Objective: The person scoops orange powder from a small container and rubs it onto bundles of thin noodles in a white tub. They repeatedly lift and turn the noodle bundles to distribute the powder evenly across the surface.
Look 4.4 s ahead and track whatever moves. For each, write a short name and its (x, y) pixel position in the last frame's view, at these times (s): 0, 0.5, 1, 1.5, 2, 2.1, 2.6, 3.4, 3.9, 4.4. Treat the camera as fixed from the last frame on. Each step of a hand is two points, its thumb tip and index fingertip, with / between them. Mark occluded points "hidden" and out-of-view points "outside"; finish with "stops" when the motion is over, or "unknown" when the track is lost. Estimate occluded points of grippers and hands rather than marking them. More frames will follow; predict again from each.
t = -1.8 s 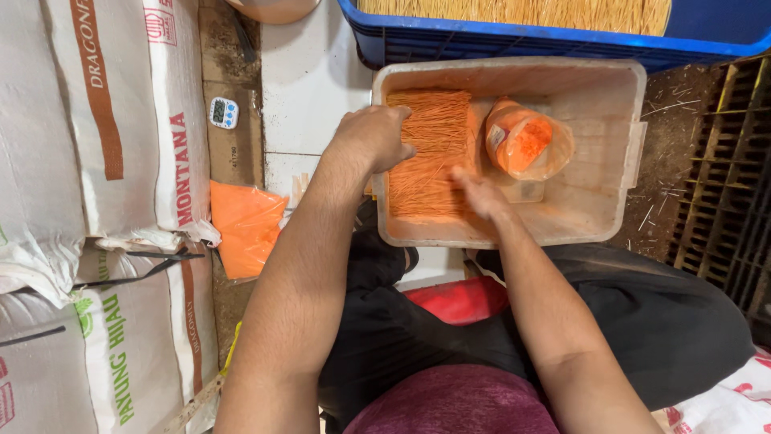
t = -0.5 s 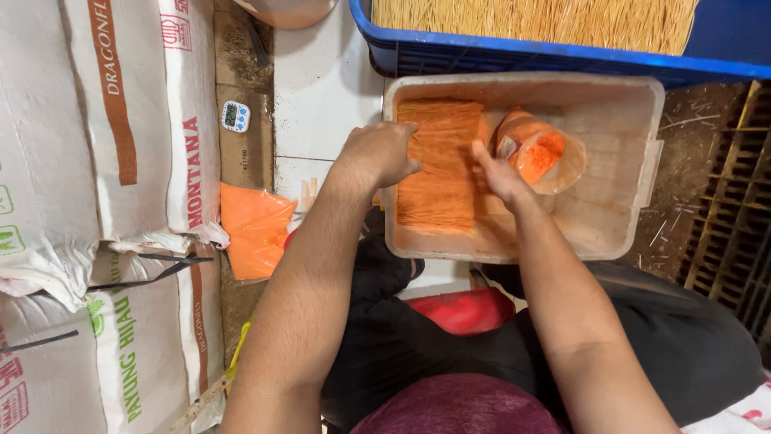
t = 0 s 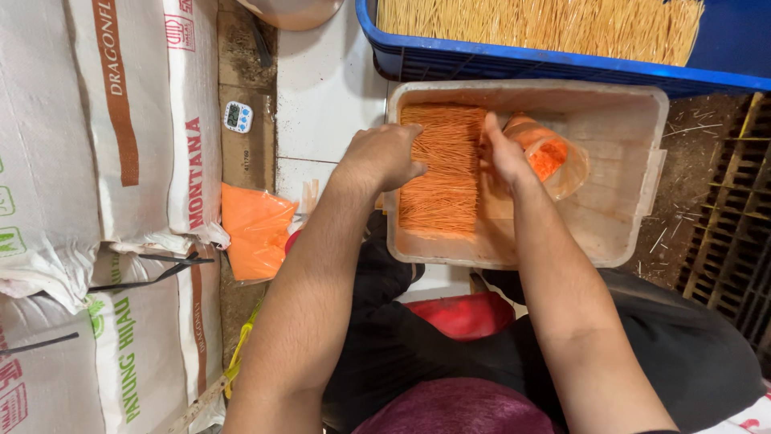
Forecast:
left hand: (422, 171)/(416, 127) (423, 172)/(419, 127) (422, 171)/(416, 127) (429, 178)/(427, 138) (431, 180)/(427, 157) (433, 178)/(427, 150) (423, 175)/(418, 132) stops
right hand: (491, 119)/(477, 134) (485, 114)/(493, 130) (502, 109)/(490, 122) (494, 111)/(486, 118) (491, 133)/(483, 137) (485, 142)/(477, 145) (476, 161)/(474, 165) (533, 168)/(539, 158) (507, 167)/(499, 159) (480, 180)/(481, 177)

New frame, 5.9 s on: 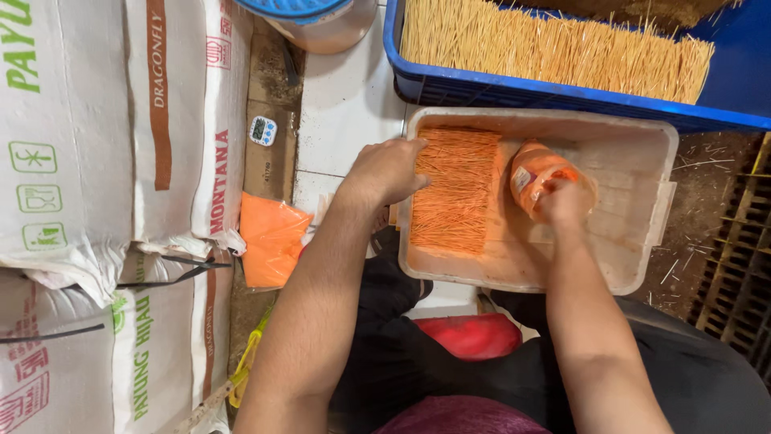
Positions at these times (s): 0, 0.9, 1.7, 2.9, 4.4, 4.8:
right hand: (542, 187)/(550, 178) (506, 132)/(501, 141) (444, 183)/(451, 132) (448, 175)/(452, 139) (447, 184)/(451, 155) (446, 190)/(447, 163)

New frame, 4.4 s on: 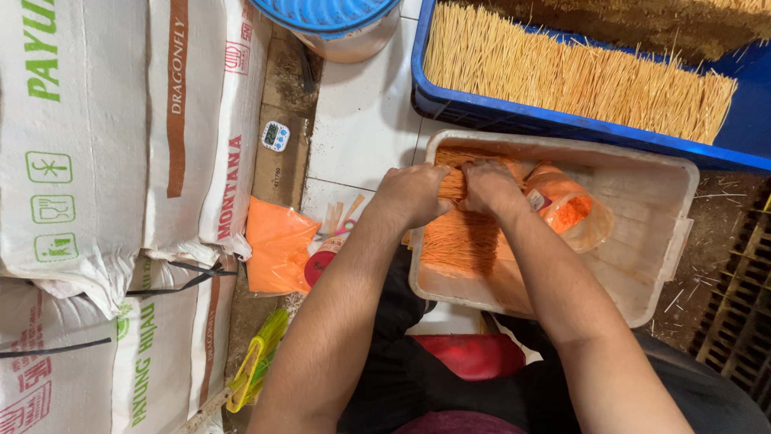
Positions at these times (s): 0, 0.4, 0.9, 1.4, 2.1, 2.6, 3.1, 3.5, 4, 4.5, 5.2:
bundle of orange-powdered thin noodles: (464, 205) (461, 207) (463, 207) (465, 210) (473, 209) (480, 212) (484, 195) (483, 202) (474, 198) (472, 200) (470, 207)
left hand: (447, 207)/(444, 169) (443, 207)/(443, 168) (446, 209)/(444, 170) (445, 212)/(444, 172) (464, 256)/(460, 258) (457, 250)/(458, 246) (457, 210)/(455, 204) (460, 223)/(454, 203) (460, 237)/(455, 210) (461, 230)/(455, 222) (463, 225)/(457, 226)
right hand: (463, 203)/(469, 173) (462, 208)/(465, 181) (463, 216)/(464, 185) (465, 224)/(467, 189) (472, 227)/(460, 198) (472, 230)/(456, 205) (477, 170)/(472, 149) (474, 184)/(468, 155) (478, 182)/(469, 148) (472, 189)/(461, 150) (518, 161)/(506, 164)

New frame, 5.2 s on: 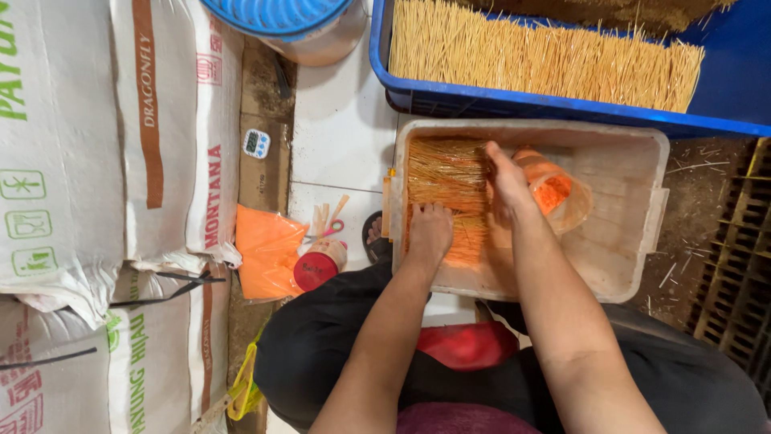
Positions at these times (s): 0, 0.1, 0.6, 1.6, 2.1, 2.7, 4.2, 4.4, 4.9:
bundle of orange-powdered thin noodles: (448, 197) (449, 198) (447, 194) (449, 196) (449, 195) (449, 194) (440, 183) (439, 182) (445, 186)
left hand: (448, 216)/(443, 218) (448, 217)/(443, 218) (443, 217)/(442, 214) (445, 218)/(452, 192) (437, 216)/(449, 192) (437, 227)/(444, 181) (434, 234)/(433, 234) (429, 238)/(427, 240) (451, 235)/(457, 218)
right hand: (494, 148)/(485, 152) (500, 156)/(487, 164) (485, 178)/(489, 169) (446, 251)/(439, 227) (442, 255)/(434, 235) (440, 248)/(438, 237) (448, 206)/(438, 188) (452, 211)/(439, 193) (435, 221)/(435, 195)

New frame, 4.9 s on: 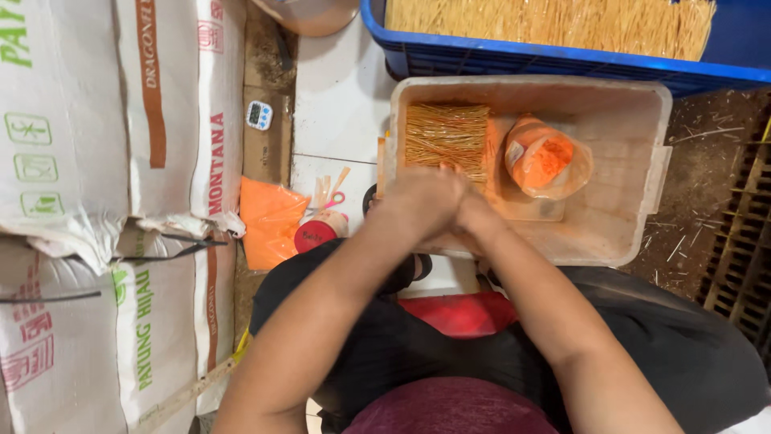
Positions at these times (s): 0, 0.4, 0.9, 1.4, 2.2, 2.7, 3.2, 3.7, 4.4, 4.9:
bundle of orange-powdered thin noodles: (445, 157) (444, 169) (441, 164) (439, 164) (429, 165) (434, 167) (432, 165) (433, 167) (426, 165) (436, 163)
left hand: (448, 198)/(455, 182) (436, 170)/(441, 128) (433, 165)/(437, 123) (419, 152)/(420, 109) (419, 148)/(418, 105) (416, 146)/(416, 105) stops
right hand: (435, 192)/(435, 166) (483, 160)/(478, 164) (446, 209)/(450, 197) (442, 189)/(444, 180) (443, 151)/(449, 136) (453, 138)/(454, 133) (440, 154)/(452, 106) (440, 171)/(449, 119) (448, 158)/(449, 112) (463, 145)/(450, 134)

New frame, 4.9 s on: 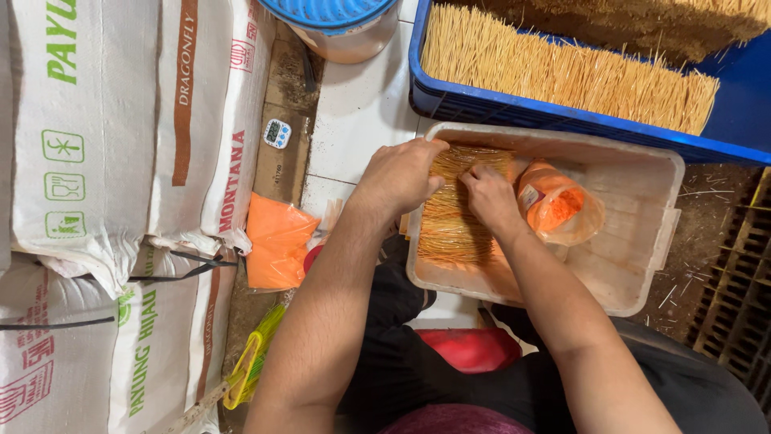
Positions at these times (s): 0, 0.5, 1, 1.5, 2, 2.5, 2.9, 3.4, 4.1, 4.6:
right hand: (478, 183)/(465, 172) (515, 158)/(511, 158) (509, 162)/(494, 165) (504, 194)/(493, 202) (486, 216)/(483, 228) (496, 213)/(486, 225) (503, 207)/(489, 221) (510, 186)/(492, 197) (495, 153)/(489, 155) (511, 158)/(498, 167)

